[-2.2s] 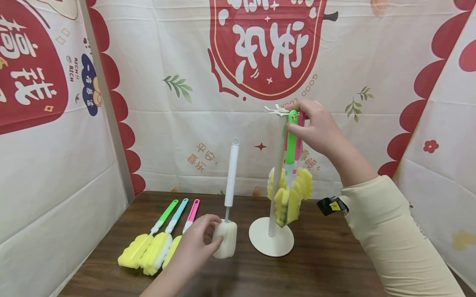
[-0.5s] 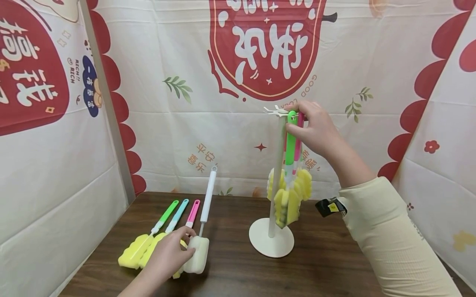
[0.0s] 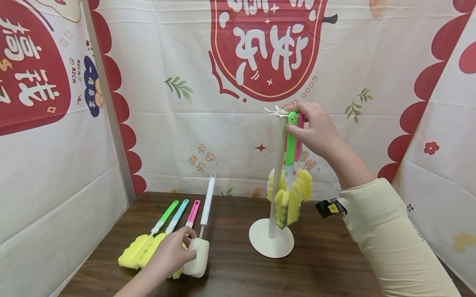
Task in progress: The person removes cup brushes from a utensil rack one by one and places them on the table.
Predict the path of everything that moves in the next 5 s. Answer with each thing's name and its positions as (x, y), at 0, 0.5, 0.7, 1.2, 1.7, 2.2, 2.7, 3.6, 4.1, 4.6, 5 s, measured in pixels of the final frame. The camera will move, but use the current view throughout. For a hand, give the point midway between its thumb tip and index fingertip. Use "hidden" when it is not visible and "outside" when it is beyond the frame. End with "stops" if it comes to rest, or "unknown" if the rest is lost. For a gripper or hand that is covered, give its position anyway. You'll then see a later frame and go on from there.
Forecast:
white cup brush with white sponge: (203, 226) (204, 230) (205, 232) (205, 236) stops
left hand: (202, 247) (205, 250) (205, 250) (206, 251) (206, 252) (208, 249) (209, 245) (217, 239) (231, 230) (245, 222) (262, 211)

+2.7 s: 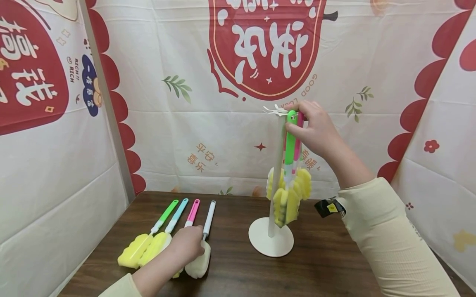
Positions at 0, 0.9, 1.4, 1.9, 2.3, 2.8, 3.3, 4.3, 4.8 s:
green-handled yellow sponge cup brush: (288, 171) (286, 171) (285, 171) (284, 171) (284, 171) (284, 171) (284, 172) (278, 171) (267, 171)
left hand: (209, 244) (216, 238) (231, 229) (244, 221) (261, 210) (272, 201) (277, 202) (273, 199) (265, 197)
right hand: (293, 117) (292, 118) (292, 118) (296, 113) (300, 110) (301, 111) (302, 113) (299, 112) (292, 113)

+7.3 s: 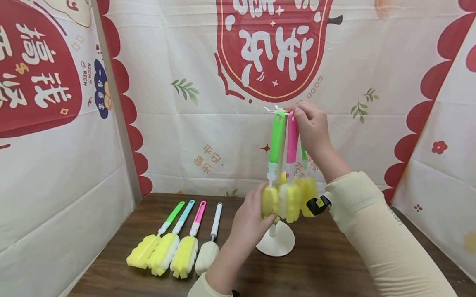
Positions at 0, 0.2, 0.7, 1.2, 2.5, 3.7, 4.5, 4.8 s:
green-handled yellow sponge cup brush: (272, 170) (272, 170) (273, 169) (267, 166) (247, 183) (241, 209) (237, 223) (235, 227)
left hand: (278, 199) (277, 199) (277, 197) (272, 196) (254, 213) (244, 234) (241, 247) (239, 251)

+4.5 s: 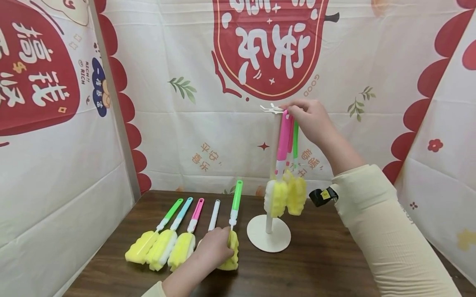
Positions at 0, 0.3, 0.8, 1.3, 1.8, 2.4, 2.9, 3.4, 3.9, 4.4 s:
green-handled yellow sponge cup brush: (233, 219) (232, 224) (231, 229) stops
left hand: (237, 243) (236, 246) (236, 251) (239, 253) (240, 253) (239, 247) (244, 219) (251, 197) (257, 177) (255, 159)
right hand: (291, 107) (291, 107) (290, 107) (289, 106) (289, 107) (290, 106) (290, 105) (291, 102) (298, 104) (308, 118)

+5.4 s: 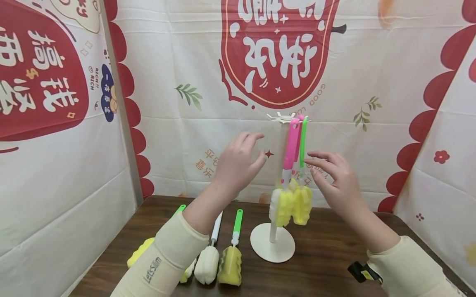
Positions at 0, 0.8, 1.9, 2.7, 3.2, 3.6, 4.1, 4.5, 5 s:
left hand: (271, 143) (282, 126) (297, 122) stops
right hand: (316, 166) (309, 185) (302, 189) (298, 182) (293, 177) (293, 177) (295, 180) stops

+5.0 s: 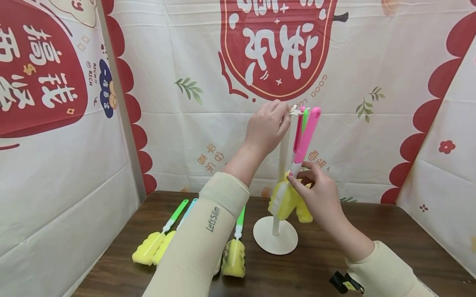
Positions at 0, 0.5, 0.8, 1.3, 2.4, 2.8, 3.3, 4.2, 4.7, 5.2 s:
pink-handled yellow and white sponge cup brush: (295, 169) (301, 174) (302, 181) (313, 184) (324, 190) (323, 193) (323, 196) (318, 204) (315, 209) (313, 214)
right hand: (301, 172) (304, 179) (304, 184) (310, 187) (325, 190) (330, 188) (331, 188) (324, 198) (322, 203) (321, 209)

